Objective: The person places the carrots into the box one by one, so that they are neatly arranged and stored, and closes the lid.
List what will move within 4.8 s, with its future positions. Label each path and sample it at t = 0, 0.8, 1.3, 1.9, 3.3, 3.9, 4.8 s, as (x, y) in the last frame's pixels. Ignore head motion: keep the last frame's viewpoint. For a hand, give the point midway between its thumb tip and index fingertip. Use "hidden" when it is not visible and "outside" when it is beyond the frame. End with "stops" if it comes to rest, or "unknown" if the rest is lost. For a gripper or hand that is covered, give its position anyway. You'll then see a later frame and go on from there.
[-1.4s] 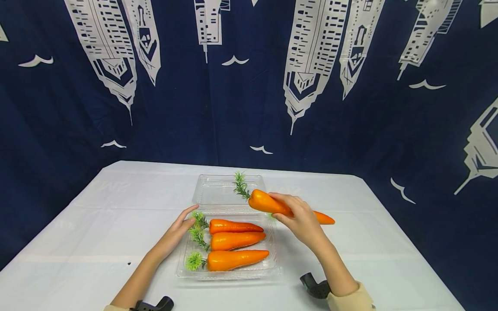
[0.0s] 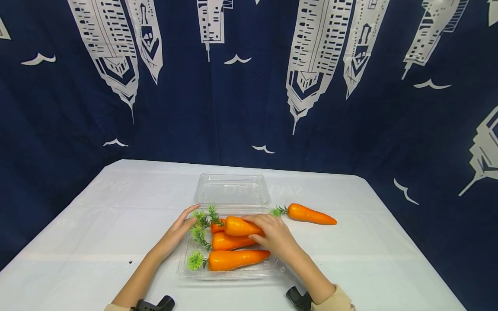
orange toy carrot with green top: (244, 227) (235, 230) stops
right hand: (251, 228) (247, 231) (248, 231) (251, 231) (258, 227) (271, 218) (287, 205)

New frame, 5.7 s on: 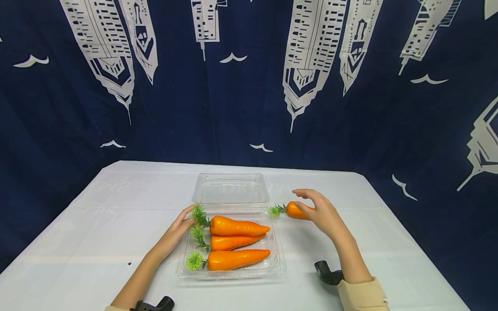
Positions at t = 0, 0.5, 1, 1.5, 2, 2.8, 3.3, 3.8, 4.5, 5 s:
right hand: (299, 198) (307, 196) (312, 196) (313, 198) (313, 200) (310, 208) (310, 211) stops

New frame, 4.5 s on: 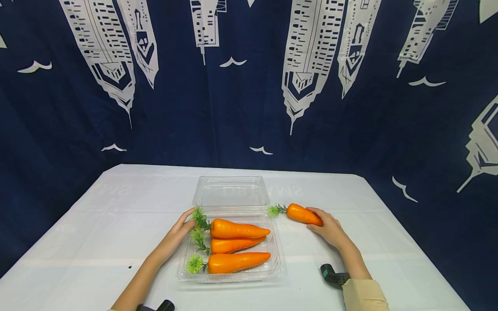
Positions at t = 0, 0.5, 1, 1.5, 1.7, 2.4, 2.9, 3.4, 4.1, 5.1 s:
orange toy carrot with green top: (307, 215) (307, 216) (307, 216) (309, 217) (309, 216) (310, 212) (311, 207) (312, 203) (309, 200) (296, 198)
right hand: (313, 216) (312, 217) (313, 217) (315, 218) (315, 218) (316, 214) (317, 209) (319, 206) (317, 202) (304, 201)

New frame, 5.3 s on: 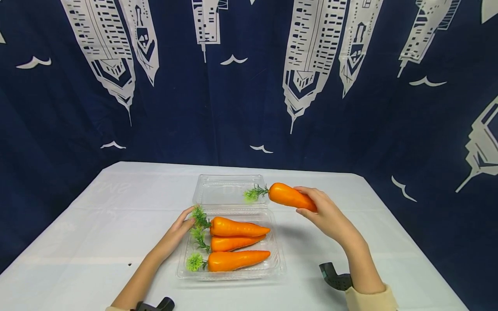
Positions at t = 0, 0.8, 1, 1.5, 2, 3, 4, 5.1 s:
orange toy carrot with green top: (293, 197) (276, 205) (272, 208) (262, 216) (255, 224) (239, 245) (235, 247) (235, 247)
right hand: (301, 200) (285, 208) (281, 210) (271, 218) (262, 226) (249, 244) (243, 247) (250, 245)

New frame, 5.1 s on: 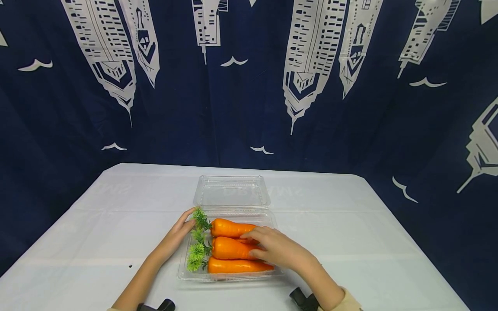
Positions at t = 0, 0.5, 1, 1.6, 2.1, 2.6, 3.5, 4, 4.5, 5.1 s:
right hand: (250, 246) (256, 237) (259, 226) (266, 214) (268, 213) (271, 210) (276, 195) (275, 193) (271, 195) (271, 196)

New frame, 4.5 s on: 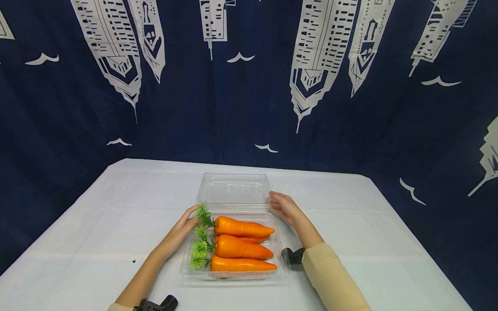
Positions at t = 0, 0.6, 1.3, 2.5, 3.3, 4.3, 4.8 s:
clear plastic box's hinged lid: (235, 188) (235, 188) (235, 186) (237, 174) (239, 174) (238, 203) (237, 221)
right hand: (275, 194) (275, 195) (276, 193) (280, 185) (283, 188) (287, 198) (281, 208)

